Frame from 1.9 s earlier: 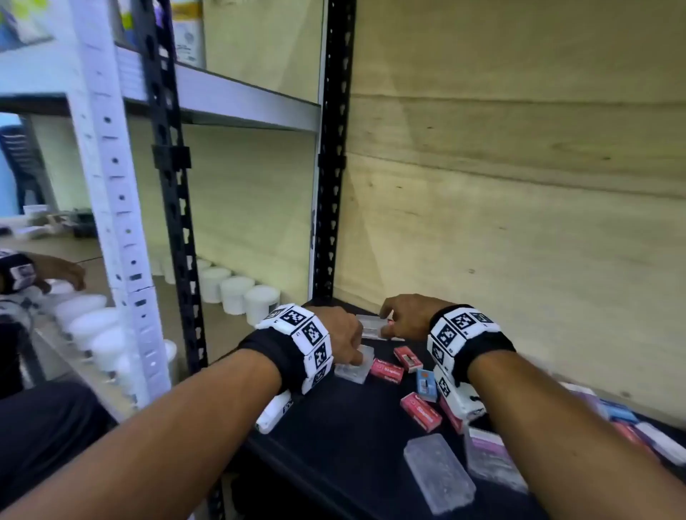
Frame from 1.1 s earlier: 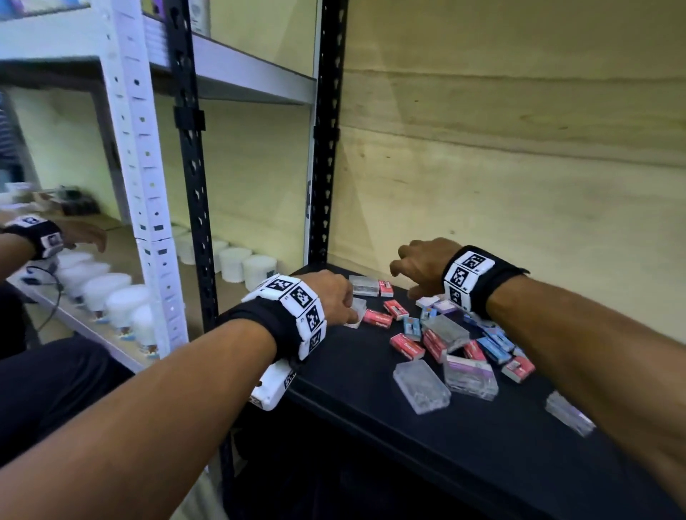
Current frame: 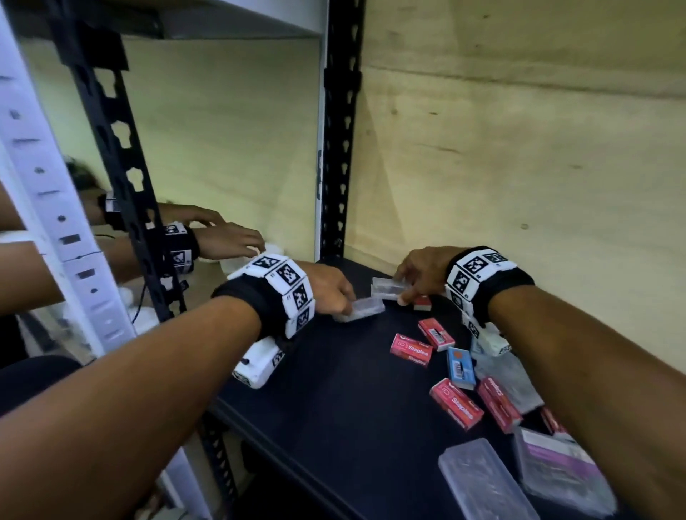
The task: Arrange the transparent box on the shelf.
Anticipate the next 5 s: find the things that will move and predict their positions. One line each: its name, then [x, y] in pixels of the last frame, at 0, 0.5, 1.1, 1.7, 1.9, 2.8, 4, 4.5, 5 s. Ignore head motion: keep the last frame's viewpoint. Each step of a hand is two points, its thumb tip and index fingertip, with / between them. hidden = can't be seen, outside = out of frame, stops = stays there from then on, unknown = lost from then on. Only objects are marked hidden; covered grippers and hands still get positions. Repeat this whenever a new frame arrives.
clear plastic box with purple label: [362, 309] [354, 298] [350, 272] [356, 265] [359, 264] [361, 266] hidden [359, 264] [359, 264]
clear plastic box with purple label: [388, 288] [392, 277] [388, 275] [390, 274] [391, 277] [396, 282] stops
left hand: [350, 308]/[355, 302] [350, 279]/[349, 285] [328, 266]/[337, 254] [329, 262]/[342, 247] [332, 266]/[348, 248] [335, 261]/[350, 245] [395, 289]/[390, 279] [454, 430]/[494, 417] [460, 511]/[518, 475]
right hand: [400, 303]/[398, 285] [398, 274]/[410, 279] [390, 275]/[406, 288] [399, 284]/[413, 284] [401, 285]/[413, 284] [405, 286]/[415, 284] [503, 319]/[494, 306] [551, 393]/[517, 357] [556, 424]/[489, 358]

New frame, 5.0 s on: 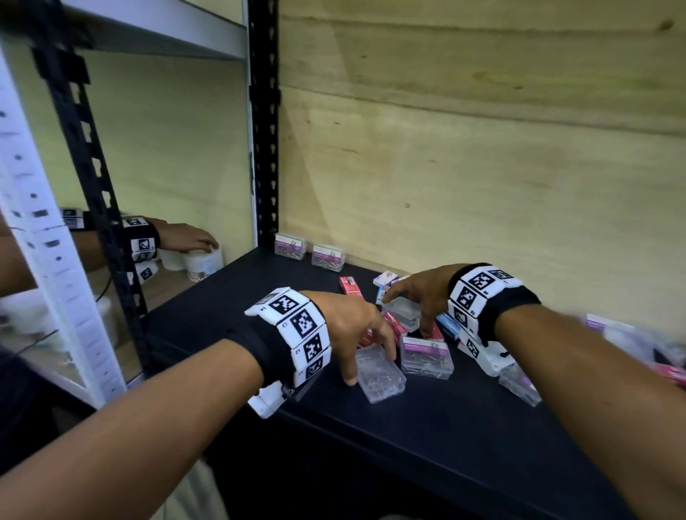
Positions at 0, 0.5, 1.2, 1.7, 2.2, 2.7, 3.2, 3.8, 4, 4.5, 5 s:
clear plastic box with purple label: [379, 373] [388, 383] [384, 366] [361, 326] [274, 267] [280, 261] [280, 259] [281, 255] stops
clear plastic box with purple label: [403, 312] [415, 310] [433, 309] [419, 288] [323, 265] [316, 264] [316, 263] [313, 260] [313, 257] [322, 266] [322, 266]
left hand: [355, 380]/[394, 357] [389, 380]/[391, 369] [389, 341]/[385, 358] [345, 327]/[352, 319] [259, 266]/[266, 259] [267, 261]/[277, 246] [270, 254]/[281, 243] [271, 252]/[281, 240] [275, 248]/[284, 236] [355, 254]/[356, 244] [452, 344]/[447, 326]
right hand: [426, 332]/[387, 300] [422, 320]/[408, 310] [415, 306]/[439, 313] [411, 279]/[412, 277] [328, 269]/[330, 255] [321, 268]/[324, 253] [332, 260]/[322, 256] [328, 258]/[320, 256] [330, 259]/[321, 253] [424, 261]/[418, 251] [533, 350]/[519, 331]

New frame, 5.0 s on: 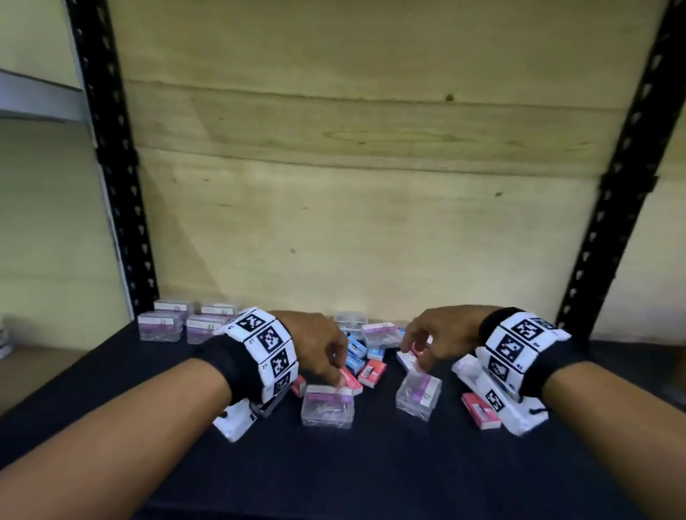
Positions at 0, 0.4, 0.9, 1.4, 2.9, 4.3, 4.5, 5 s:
clear plastic box with purple label: [328, 406] [331, 408] [331, 413] [291, 383] [151, 344] [143, 342] stops
clear plastic box with purple label: [418, 393] [418, 395] [409, 391] [367, 365] [197, 345] hidden hidden [190, 341]
red staples box: [225, 366] [225, 366] [225, 366] [225, 366] [225, 366] [227, 369] [226, 372] [251, 372]
red staples box: hidden hidden hidden hidden hidden [250, 356] [254, 358] [302, 345]
left hand: [346, 384]/[342, 366] [331, 414]/[329, 389] [326, 426]/[330, 391] [284, 386]/[290, 362] [133, 340]/[147, 323] [222, 375]/[222, 358] [221, 375]/[225, 357] [244, 375]/[255, 359]
right hand: [417, 369]/[405, 353] [417, 402]/[422, 372] [413, 416]/[405, 377] [363, 380]/[358, 358] [192, 343]/[195, 326] [247, 373]/[267, 357] [257, 369]/[274, 355] [311, 354]/[314, 343]

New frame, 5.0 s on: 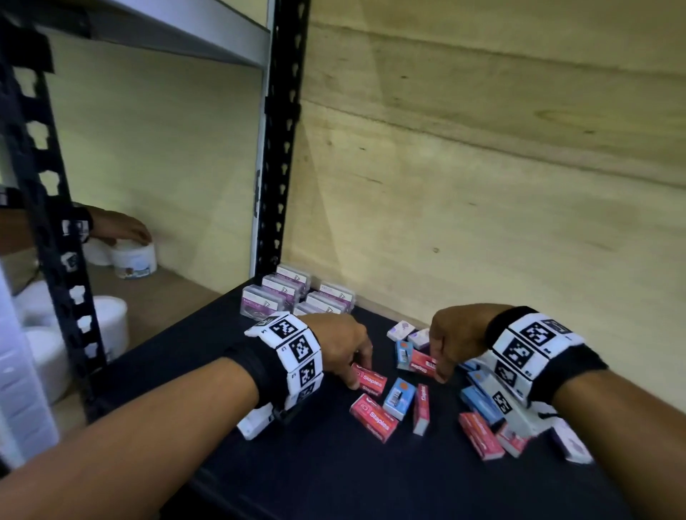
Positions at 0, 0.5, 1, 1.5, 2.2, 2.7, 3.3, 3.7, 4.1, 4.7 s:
clear plastic box with purple label: hidden hidden [534, 387] [546, 392] [563, 399] [568, 402] [542, 374] [359, 341] [229, 336] [239, 332]
clear plastic box with purple label: hidden hidden hidden outside outside outside [609, 387] [440, 352] [334, 349] [304, 359]
red staples box: [426, 365] [437, 383] stops
left hand: [363, 382]/[372, 364] [370, 367]/[378, 349] [483, 386]/[479, 367] [634, 473]/[636, 443] [542, 413]/[554, 379] [542, 416]/[562, 374] [528, 407]/[530, 352] [341, 346]/[353, 323] [222, 340]/[238, 317] [233, 338]/[250, 316]
right hand: [439, 382]/[441, 367] [454, 395]/[457, 385] [568, 408]/[551, 373] outside outside outside [619, 419]/[611, 380] [450, 365]/[435, 326] [328, 346]/[319, 322] [290, 353]/[281, 326]

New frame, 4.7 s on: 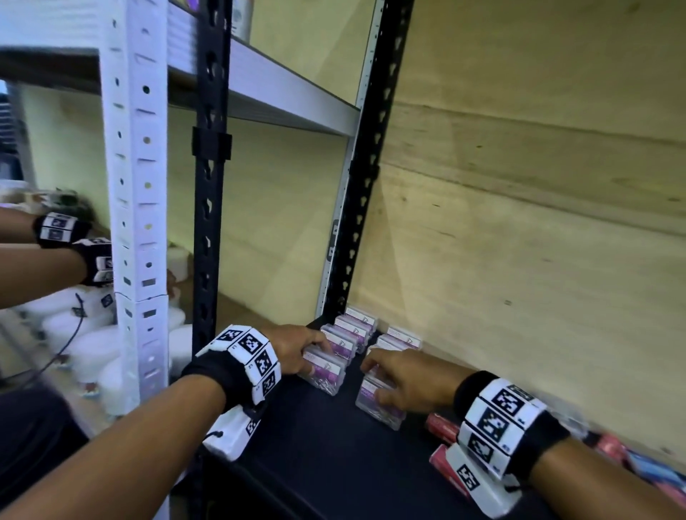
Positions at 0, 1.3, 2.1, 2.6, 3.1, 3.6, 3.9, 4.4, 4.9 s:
clear plastic box with purple label: [381, 401] [368, 384] [365, 378] stops
clear plastic box with purple label: [561, 416] [561, 416] [561, 416] [561, 416] [565, 419] [570, 422] [574, 411] [555, 391] [441, 367]
clear plastic box with purple label: outside outside outside outside outside outside outside outside [540, 410]
left hand: [316, 374]/[329, 354] [317, 358]/[325, 342] [412, 368]/[412, 346] [605, 445]/[593, 420] [619, 441]/[620, 419] [566, 430]/[573, 400] [571, 416]/[568, 402] [556, 377]/[562, 369] [443, 348]/[452, 341]
right hand: [371, 394]/[360, 367] [374, 385]/[370, 366] [466, 399]/[461, 368] outside outside outside outside outside [545, 414]/[535, 391]

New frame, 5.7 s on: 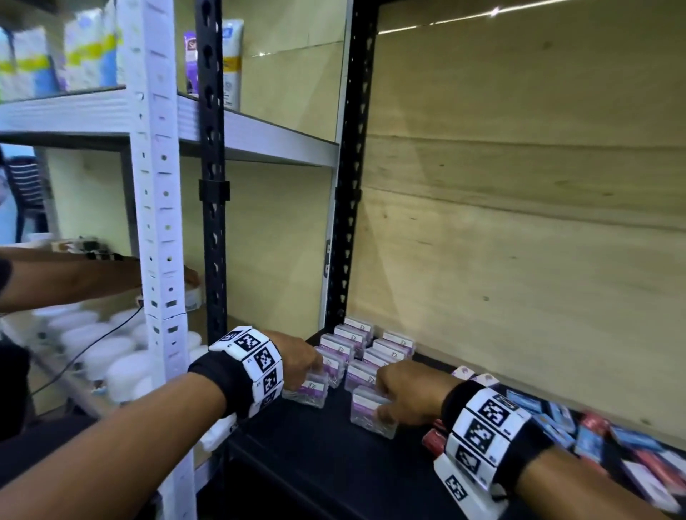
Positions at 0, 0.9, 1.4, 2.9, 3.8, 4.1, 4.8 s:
clear plastic box with purple label: [373, 412] [369, 411] [358, 406] [392, 414] hidden hidden hidden
clear plastic box with purple label: outside outside outside outside outside outside [485, 382]
clear plastic box with purple label: hidden hidden hidden hidden outside outside [563, 391]
left hand: [300, 373]/[320, 367] [298, 372]/[316, 369] [301, 374]/[314, 370] outside outside outside [480, 368]/[485, 355]
right hand: [377, 413]/[386, 398] [385, 409]/[371, 392] [372, 405]/[358, 388] outside outside outside [576, 380]/[573, 381]

